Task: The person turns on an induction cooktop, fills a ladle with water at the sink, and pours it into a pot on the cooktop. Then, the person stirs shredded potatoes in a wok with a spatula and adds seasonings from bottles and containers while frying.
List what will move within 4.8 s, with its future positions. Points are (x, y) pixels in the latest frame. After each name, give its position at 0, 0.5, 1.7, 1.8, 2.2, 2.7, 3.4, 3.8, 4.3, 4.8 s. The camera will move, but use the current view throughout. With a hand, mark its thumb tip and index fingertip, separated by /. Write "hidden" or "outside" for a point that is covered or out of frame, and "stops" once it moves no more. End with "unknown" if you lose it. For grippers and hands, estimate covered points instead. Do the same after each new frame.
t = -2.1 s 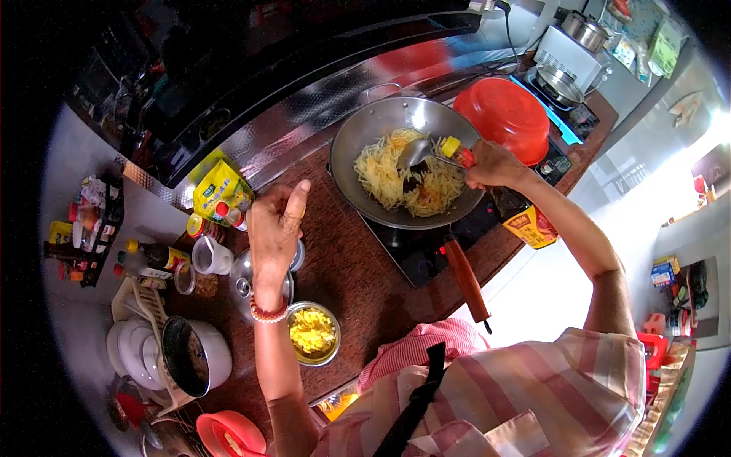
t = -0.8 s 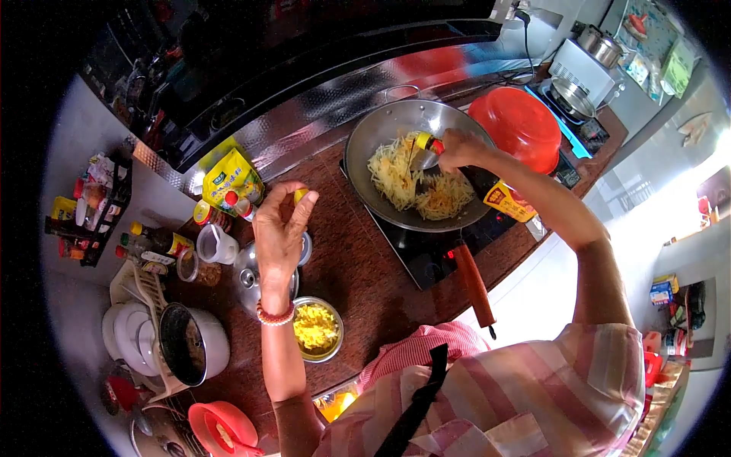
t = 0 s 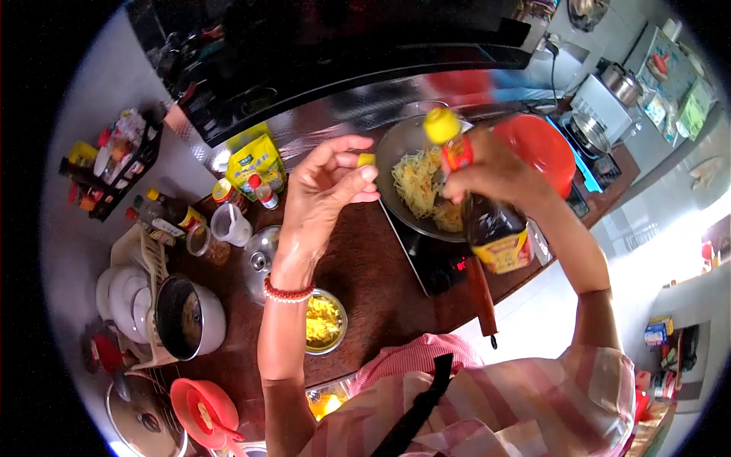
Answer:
dark sauce bottle with yellow top: (487, 211) (337, 241) hidden hidden (203, 219) (196, 210) stops
metal spatula: (462, 184) (462, 184) (462, 184) (462, 184) (462, 184) (462, 184) (515, 174) (543, 179) (492, 153) (511, 207)
steel wok with wooden handle: (432, 177) (432, 177) (432, 177) (432, 177) (432, 177) (432, 177) (432, 177) (451, 180) stops
left hand: (369, 167)/(369, 144) (238, 190)/(230, 214) (137, 193)/(133, 186) (144, 195)/(141, 187) (171, 203)/(171, 187) (177, 200)/(179, 178) (469, 291)/(463, 283) (498, 284)/(501, 283) (490, 285)/(495, 286) (488, 286)/(492, 285)
right hand: (451, 195)/(453, 181) (296, 238)/(302, 226) (151, 204)/(151, 196) (159, 203)/(159, 196) (182, 213)/(180, 201) (382, 183)/(386, 165) (570, 182)/(559, 163) (574, 154)/(563, 142) (539, 153)/(529, 146) (553, 193)/(553, 187)

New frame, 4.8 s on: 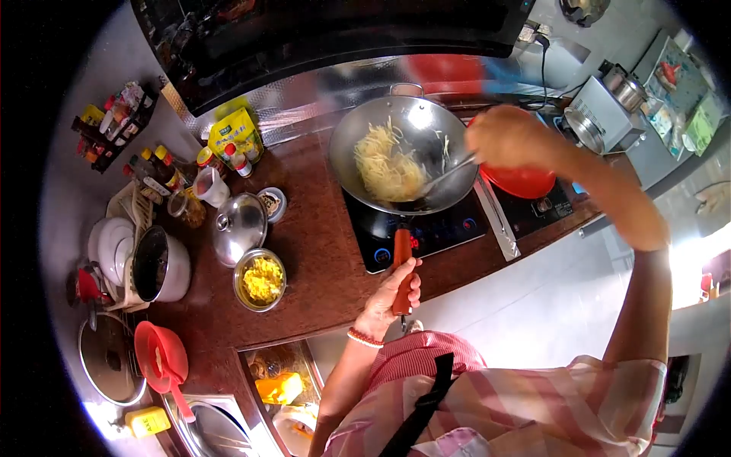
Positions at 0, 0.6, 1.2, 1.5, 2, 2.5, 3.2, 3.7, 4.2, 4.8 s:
metal spatula: (443, 177) (442, 128) (461, 179) (480, 152) (453, 130) (464, 126) (444, 126) (455, 173) (465, 175) (476, 168)
right hand: (485, 160)/(488, 155) (475, 133)/(480, 142) (502, 199)/(497, 199) (540, 149)/(525, 142) (470, 113)/(468, 111) (507, 109)/(490, 105) (491, 122)/(480, 116) (496, 200)/(489, 185) (451, 259)/(445, 237) (510, 175)/(509, 164)

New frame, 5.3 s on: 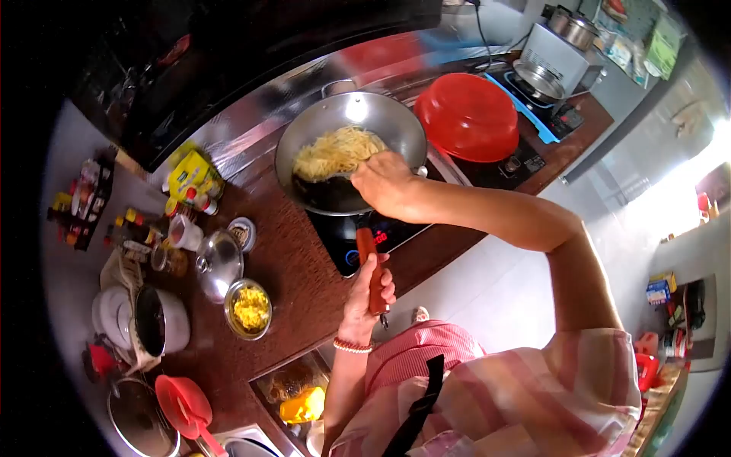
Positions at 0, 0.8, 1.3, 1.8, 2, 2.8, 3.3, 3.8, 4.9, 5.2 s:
metal spatula: (348, 175) (441, 153) (426, 133) (411, 114) (409, 116) (394, 143) (384, 147) (416, 175) (411, 149) (373, 157)
steel wok with wooden handle: (351, 153) (364, 147) (356, 148) (340, 153) (336, 156) (339, 155) (346, 153) (352, 149) (356, 146) (344, 149)
right hand: (376, 184)/(380, 185) (483, 164)/(489, 166) (422, 125)/(422, 125) (456, 100)/(454, 98) (441, 97)/(443, 92) (478, 136)/(448, 128) (433, 159)/(408, 147) (486, 175)/(460, 167) (451, 166)/(434, 151) (426, 172)/(404, 159)

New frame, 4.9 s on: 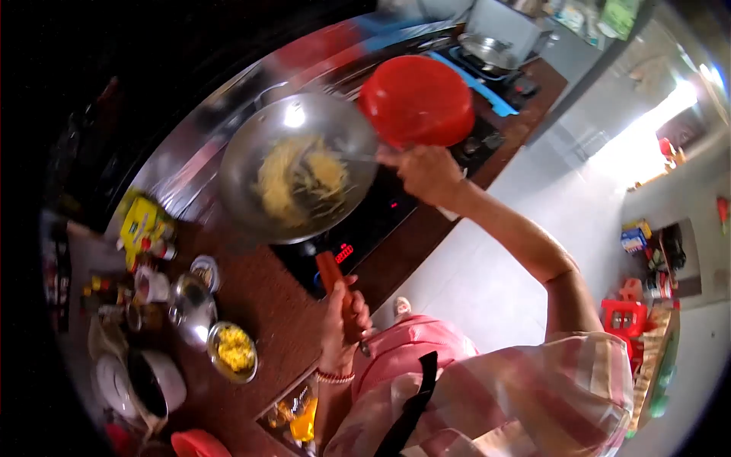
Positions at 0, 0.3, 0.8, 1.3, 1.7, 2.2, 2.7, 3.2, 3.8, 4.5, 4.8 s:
metal spatula: (360, 159) (319, 176) (350, 185) (331, 172) (368, 144) (340, 149) (329, 122) (313, 139) (284, 165) (316, 134) (328, 137)
steel wok with wooden handle: (298, 168) (286, 174) stops
right hand: (407, 170)/(386, 156) (380, 181)/(353, 172) (426, 183)/(400, 174) (398, 177)/(372, 164) (436, 112)/(416, 103) (340, 104)/(337, 104) (365, 83)/(356, 82) (354, 108)/(344, 106) (315, 149)/(319, 145) (355, 123)/(349, 119) (388, 113)/(377, 104)

